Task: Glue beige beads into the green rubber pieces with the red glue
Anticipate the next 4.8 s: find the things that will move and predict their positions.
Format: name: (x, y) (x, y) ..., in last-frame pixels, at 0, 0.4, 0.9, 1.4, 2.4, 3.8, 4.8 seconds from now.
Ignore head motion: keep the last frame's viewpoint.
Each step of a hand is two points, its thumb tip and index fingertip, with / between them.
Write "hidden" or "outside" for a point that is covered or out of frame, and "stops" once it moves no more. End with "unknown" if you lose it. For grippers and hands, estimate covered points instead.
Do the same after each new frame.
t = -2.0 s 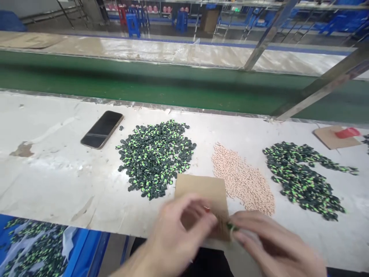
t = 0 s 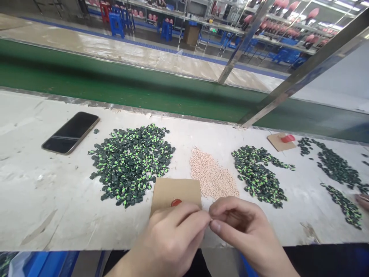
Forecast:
green and black rubber piece: hidden hidden (161, 213) (165, 212) (192, 234) (209, 232) hidden
beige bead: hidden (201, 224) (190, 216) (187, 216) (198, 232) hidden hidden
left hand: (197, 218)/(211, 228) (198, 225)/(203, 238) (161, 213)/(171, 211) (162, 214)/(171, 210) (192, 231)/(192, 229) (184, 228)/(188, 220) (146, 178)/(144, 177)
right hand: (207, 220)/(214, 218) (200, 224)/(199, 231) (195, 217)/(190, 223) (192, 217)/(185, 219) (197, 233)/(197, 237) (205, 229)/(206, 228) (205, 173)/(198, 176)

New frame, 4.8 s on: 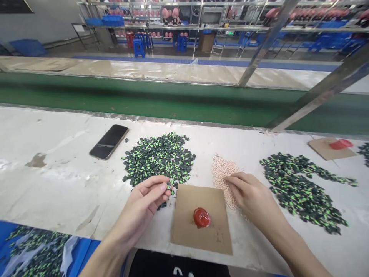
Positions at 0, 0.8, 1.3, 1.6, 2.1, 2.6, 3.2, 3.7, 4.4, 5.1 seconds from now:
green and black rubber piece: (169, 186) hidden hidden hidden hidden (191, 215) (198, 222) (219, 238) (220, 240) (227, 247)
beige bead: hidden hidden hidden (232, 231) (220, 227) (212, 224) (222, 229) (227, 239) (225, 242) hidden
left hand: (173, 182)/(171, 181) (192, 199)/(186, 198) (227, 228)/(243, 235) (225, 226)/(232, 243) (225, 237)/(220, 253) (189, 217)/(199, 211) (197, 222)/(200, 218) (222, 243)/(220, 236) (223, 235)/(221, 239) (229, 246)/(228, 252)
right hand: (230, 181)/(223, 184) (244, 189)/(244, 189) (235, 234)/(248, 222) (231, 231)/(232, 230) (227, 240)/(224, 251) (217, 225)/(212, 231) (221, 227)/(220, 234) (227, 240)/(226, 243) (223, 243)/(221, 243) (226, 256)/(226, 244)

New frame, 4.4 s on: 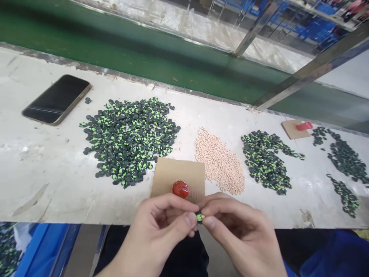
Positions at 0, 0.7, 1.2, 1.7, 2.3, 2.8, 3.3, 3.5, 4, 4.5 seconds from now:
green and black rubber piece: (199, 218) (206, 224) hidden hidden hidden hidden hidden hidden hidden hidden
green and black rubber piece: hidden hidden hidden (114, 153) hidden hidden hidden hidden (166, 193) (189, 208)
beige bead: hidden hidden hidden hidden (229, 192) (216, 209) (202, 203) (198, 201) (190, 197) (205, 207)
left hand: (204, 213)/(200, 215) (211, 226)/(205, 227) (129, 149)/(135, 147) (113, 151)/(113, 156) (189, 195)/(201, 199) (201, 206)/(214, 221) (187, 213)/(202, 221) (170, 203)/(182, 200) (164, 197)/(170, 194) (186, 214)/(193, 206)
right hand: (200, 218)/(199, 220) (202, 229)/(207, 223) (269, 165)/(268, 172) (220, 166)/(212, 162) (232, 193)/(228, 191) (214, 212)/(216, 211) unknown

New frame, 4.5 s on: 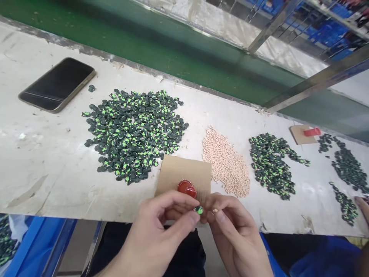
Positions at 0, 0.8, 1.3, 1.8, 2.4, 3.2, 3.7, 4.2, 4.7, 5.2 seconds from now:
green and black rubber piece: (199, 210) (208, 225) (197, 222) hidden hidden hidden hidden hidden hidden hidden
beige bead: (215, 210) (211, 223) (202, 221) hidden hidden hidden hidden hidden hidden hidden
beige bead: hidden hidden hidden hidden hidden hidden hidden hidden (258, 197) (239, 224)
left hand: (195, 216)/(204, 209) (213, 230)/(211, 229) (208, 230)/(192, 228) (148, 158)/(155, 158) (159, 150)/(168, 151) (161, 147)/(167, 153) (160, 142)/(167, 151) (150, 185)/(159, 188) (181, 192)/(183, 194) (221, 221)/(240, 234)
right hand: (216, 210)/(214, 213) (207, 220)/(209, 226) (198, 229)/(200, 219) (273, 172)/(265, 172) (221, 167)/(215, 158) (215, 179)/(210, 170) (231, 171)/(226, 162) (235, 166)/(223, 165) (260, 198)/(256, 191) (238, 223)/(258, 225)

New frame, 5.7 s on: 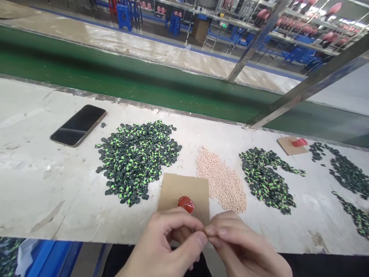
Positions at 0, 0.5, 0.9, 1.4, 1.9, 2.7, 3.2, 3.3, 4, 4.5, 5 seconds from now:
green and black rubber piece: hidden hidden (170, 214) (171, 213) (200, 231) (199, 239) (201, 233) (217, 206) hidden hidden hidden
beige bead: (211, 235) (200, 237) (197, 214) (194, 211) (213, 230) (203, 239) hidden hidden hidden hidden hidden
left hand: (210, 239)/(210, 249) (193, 236)/(204, 248) (169, 216)/(176, 215) (167, 215)/(174, 216) (206, 232)/(198, 227) (206, 238)/(198, 237) (197, 224)/(192, 212) (172, 191)/(176, 177) (151, 164)/(156, 165) (159, 174)/(163, 175) (164, 183)/(168, 182)
right hand: (210, 234)/(217, 235) (201, 236)/(198, 242) (201, 216)/(195, 218) (199, 213)/(193, 217) (212, 231)/(212, 234) (202, 238)/(200, 245) (199, 236)/(197, 239) (219, 211)/(217, 211) (223, 180)/(214, 179) (223, 178)/(214, 178) (225, 180)/(216, 181)

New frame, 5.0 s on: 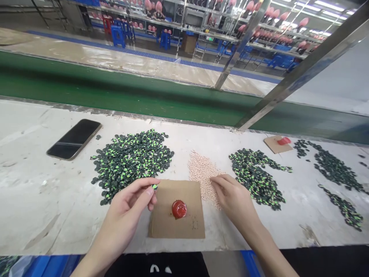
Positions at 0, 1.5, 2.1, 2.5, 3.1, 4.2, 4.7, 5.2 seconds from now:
green and black rubber piece: (155, 186) hidden (169, 220) (170, 219) (191, 232) (196, 249) hidden hidden
beige bead: hidden (197, 256) (193, 217) (188, 214) (200, 231) (197, 246) hidden hidden
left hand: (156, 187)/(160, 186) (192, 251)/(197, 268) (170, 223)/(176, 220) (169, 222)/(175, 219) (190, 232)/(189, 228) (196, 251)/(189, 248) unknown
right hand: (216, 182)/(209, 184) (197, 255)/(198, 260) (196, 219)/(191, 223) (192, 216)/(184, 217) (200, 231)/(200, 233) (192, 252)/(197, 245) unknown

